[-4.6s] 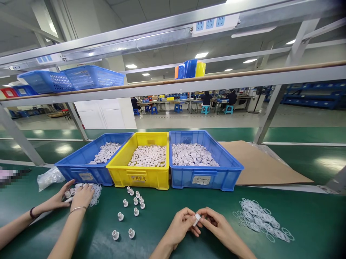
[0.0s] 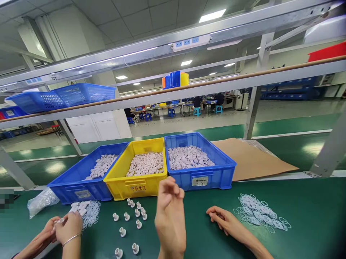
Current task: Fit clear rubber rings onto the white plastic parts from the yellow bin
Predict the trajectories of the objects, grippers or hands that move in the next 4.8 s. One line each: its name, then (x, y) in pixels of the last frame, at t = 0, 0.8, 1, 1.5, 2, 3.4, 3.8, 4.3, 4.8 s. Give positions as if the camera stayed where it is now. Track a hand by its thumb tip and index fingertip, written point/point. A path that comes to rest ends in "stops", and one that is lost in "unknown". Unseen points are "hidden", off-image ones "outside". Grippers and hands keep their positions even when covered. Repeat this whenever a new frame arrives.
clear rubber ring: hidden hidden hidden hidden hidden (215, 213) (206, 221) (203, 221) (200, 219)
right hand: (210, 213)/(208, 216) (216, 205)/(214, 208) (227, 200)/(225, 202) (244, 208)/(243, 209) (245, 205)/(245, 208) (217, 208)/(218, 212) (207, 218)/(206, 218) (206, 220)/(205, 220) (208, 217)/(206, 218)

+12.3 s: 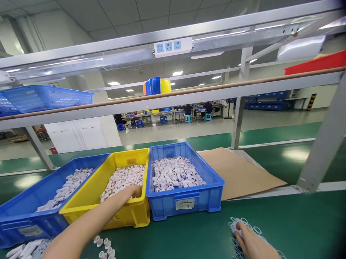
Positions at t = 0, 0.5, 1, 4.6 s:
right hand: (238, 232)/(238, 233) (240, 230)/(240, 231) (239, 229)/(241, 234) outside

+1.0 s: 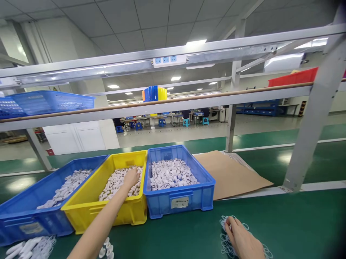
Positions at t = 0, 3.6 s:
left hand: (139, 166)/(137, 168) outside/(54, 250)
right hand: (228, 224)/(229, 229) outside

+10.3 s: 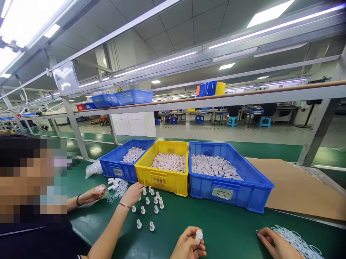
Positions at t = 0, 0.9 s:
white plastic part: (198, 237) (211, 226)
clear rubber ring: (258, 232) (212, 224)
left hand: (200, 239)/(195, 222) (212, 228)/(210, 219)
right hand: (260, 236)/(262, 241) (214, 219)/(214, 227)

